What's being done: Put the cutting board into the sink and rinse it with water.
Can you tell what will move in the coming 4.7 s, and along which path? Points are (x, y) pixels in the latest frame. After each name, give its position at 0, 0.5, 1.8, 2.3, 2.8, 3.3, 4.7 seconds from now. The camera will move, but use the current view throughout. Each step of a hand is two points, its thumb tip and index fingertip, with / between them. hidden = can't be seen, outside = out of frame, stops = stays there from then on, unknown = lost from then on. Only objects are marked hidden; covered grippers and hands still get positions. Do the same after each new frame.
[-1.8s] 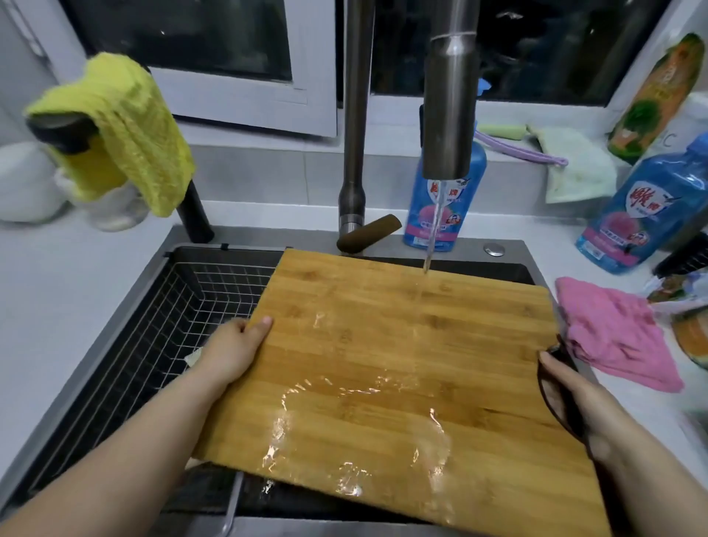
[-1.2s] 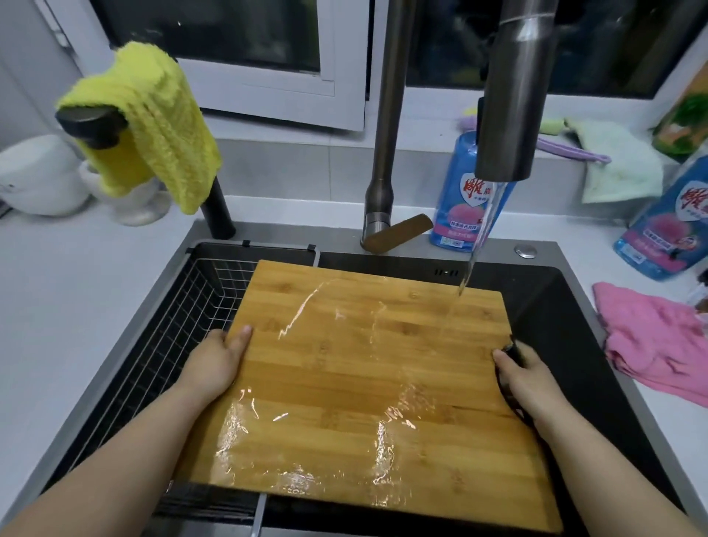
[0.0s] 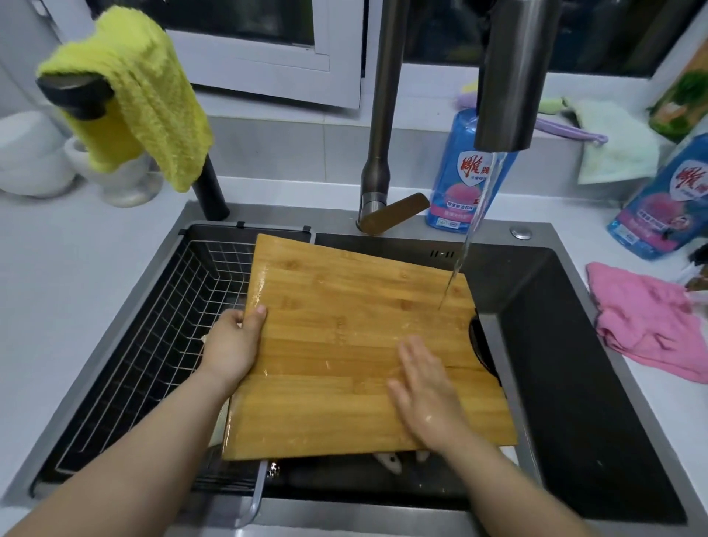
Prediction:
bamboo cutting board with black handle: (360, 349) (368, 346) (366, 344) (362, 347) (372, 341) (371, 341) (416, 347)
left hand: (263, 298)/(258, 316) (263, 301)/(265, 324) (264, 303)/(266, 321) (265, 300)/(265, 291) (268, 295)/(271, 288) (269, 295)/(272, 287) (305, 317)/(272, 295)
right hand: (382, 369)/(401, 328) (433, 325)/(452, 295) (429, 323)/(453, 289) (423, 312)/(444, 282) (364, 305)/(375, 269) (385, 332)/(401, 291) (542, 314)/(540, 327)

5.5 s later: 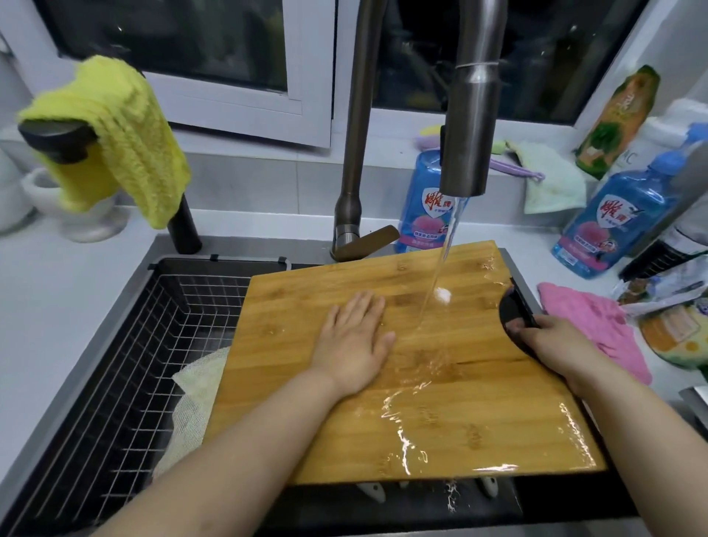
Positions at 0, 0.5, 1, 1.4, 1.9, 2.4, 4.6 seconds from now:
bamboo cutting board with black handle: (387, 363) (377, 379) (367, 374) (368, 367) (335, 366) (333, 367) (351, 379)
left hand: (393, 323)/(382, 284) (414, 417)/(396, 347) (382, 430)/(360, 357) (248, 335)/(218, 336) (213, 333)/(212, 355) (211, 327)/(206, 349) (211, 336)/(224, 334)
right hand: (504, 326)/(496, 330) (498, 343)/(486, 345) (487, 340)/(474, 336) (482, 339)/(469, 335) (423, 310)/(444, 283) (389, 374)/(410, 330) (487, 337)/(475, 361)

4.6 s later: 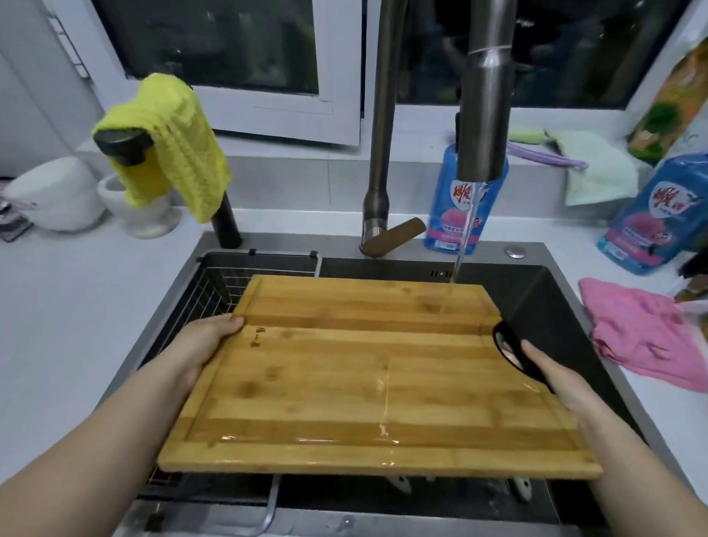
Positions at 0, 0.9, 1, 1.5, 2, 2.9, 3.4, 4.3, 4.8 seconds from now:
bamboo cutting board with black handle: (374, 365) (358, 366) (362, 368) (367, 369) (364, 372) (366, 373) (373, 369) (368, 374) (397, 357)
left hand: (247, 319)/(258, 318) (251, 309)/(256, 307) (253, 311)/(257, 308) (254, 316)/(258, 311) (253, 318)/(255, 313) (253, 319)/(256, 311) (248, 321)/(256, 314) (254, 316)/(256, 312) (389, 331)/(373, 284)
right hand: (515, 329)/(502, 354) (378, 344)/(390, 300) (322, 355)/(333, 309) (319, 319)/(332, 281) (354, 369)/(365, 320) (282, 366)/(298, 320) (314, 303)/(324, 272) (491, 349)/(486, 361) (513, 311)/(502, 316)

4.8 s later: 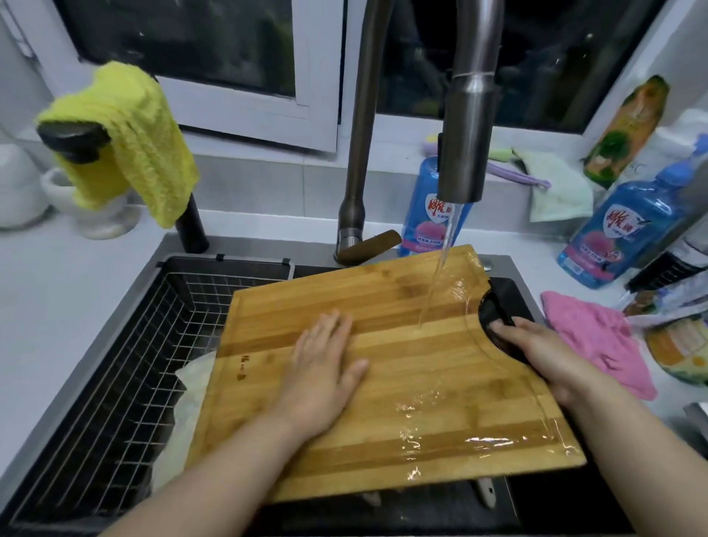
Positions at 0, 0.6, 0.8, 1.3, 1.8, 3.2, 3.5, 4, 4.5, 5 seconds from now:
bamboo cutting board with black handle: (371, 371) (371, 364) (373, 371) (368, 369) (361, 369) (71, 355) (22, 360) (18, 374) (83, 376) (68, 378)
left hand: (365, 346)/(348, 297) (355, 325)/(351, 288) (280, 305)/(263, 279) (281, 400)/(259, 330) (258, 375)/(247, 337) (56, 174)/(76, 196) outside outside outside outside
right hand: (484, 326)/(474, 330) (482, 342)/(468, 326) (491, 352)/(478, 328) (488, 352)/(474, 326) (471, 361)/(464, 341) (199, 224)/(220, 212) (137, 223)/(139, 237) (64, 219)/(87, 244) (112, 254)/(143, 255) (273, 309)/(295, 293)

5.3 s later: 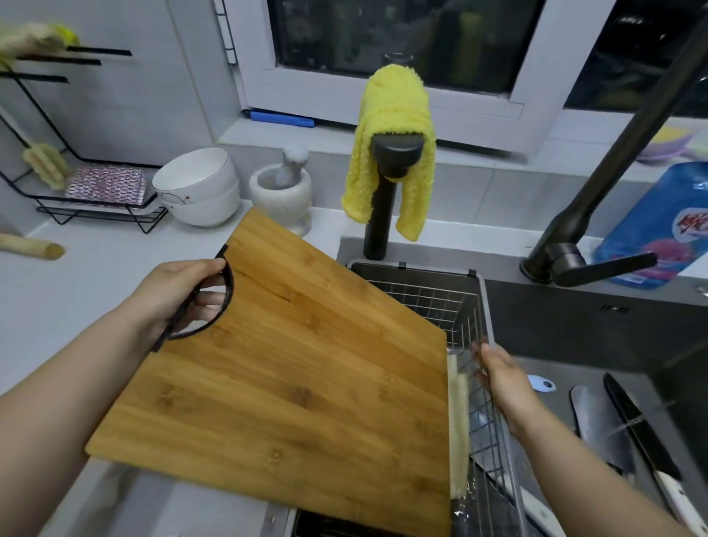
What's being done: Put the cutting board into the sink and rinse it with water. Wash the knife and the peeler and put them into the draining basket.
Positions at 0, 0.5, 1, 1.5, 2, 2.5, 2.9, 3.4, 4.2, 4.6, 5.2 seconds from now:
bamboo cutting board with black handle: (299, 382) (320, 379) (324, 380) (363, 369) stops
white-handled chef's knife: (657, 456) (657, 456) (657, 456) (657, 456) (657, 456) (686, 471) (664, 468) (683, 465) (655, 400) (638, 393) (651, 404)
left hand: (226, 258)/(233, 275) (241, 269)/(233, 282) (241, 271)/(246, 288) (312, 310)/(324, 311) (584, 433)/(567, 384) (540, 419)/(520, 363) (513, 425)/(501, 374) (541, 422)/(504, 376) outside/(674, 444) (682, 473)/(666, 409) (664, 450)/(679, 378)
right hand: (480, 345)/(468, 339) (481, 343)/(468, 338) (482, 343)/(472, 339) (498, 380)/(487, 374) outside (687, 477)/outside (665, 496)/(677, 493) (699, 485)/(704, 494) outside outside/(694, 414) outside/(702, 423)

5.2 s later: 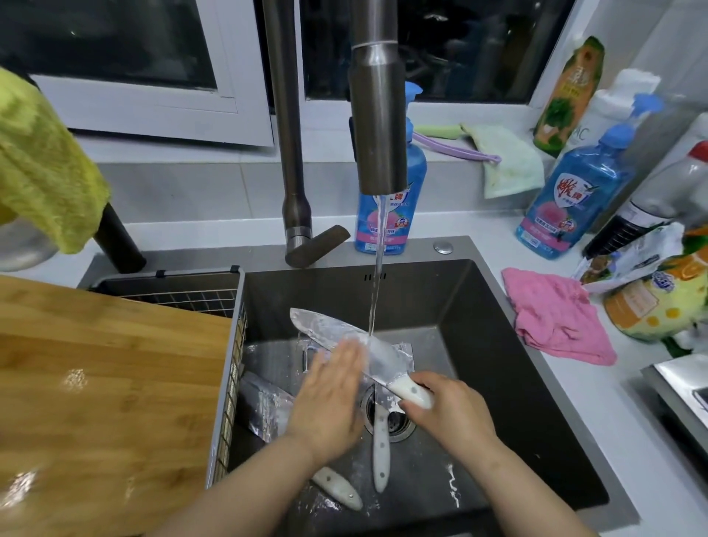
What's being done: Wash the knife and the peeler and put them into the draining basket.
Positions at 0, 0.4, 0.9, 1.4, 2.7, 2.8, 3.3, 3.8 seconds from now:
white-handled chef's knife: (371, 357) (371, 360) (373, 364) (377, 368) (380, 336) (377, 335) (354, 341) (363, 355)
left hand: (361, 397)/(365, 331) (356, 387)/(353, 321) (361, 386)/(369, 326) (344, 375)/(347, 316) (324, 401)/(329, 371) (319, 397)/(323, 373) (304, 408)/(302, 379) (316, 417)/(310, 389)
right hand: (398, 391)/(397, 364) (400, 395)/(398, 367) (403, 397)/(401, 369) (400, 403)/(404, 378) (369, 331)/(363, 346) (380, 327)/(365, 341) (384, 361)/(388, 307) (362, 422)/(348, 364)

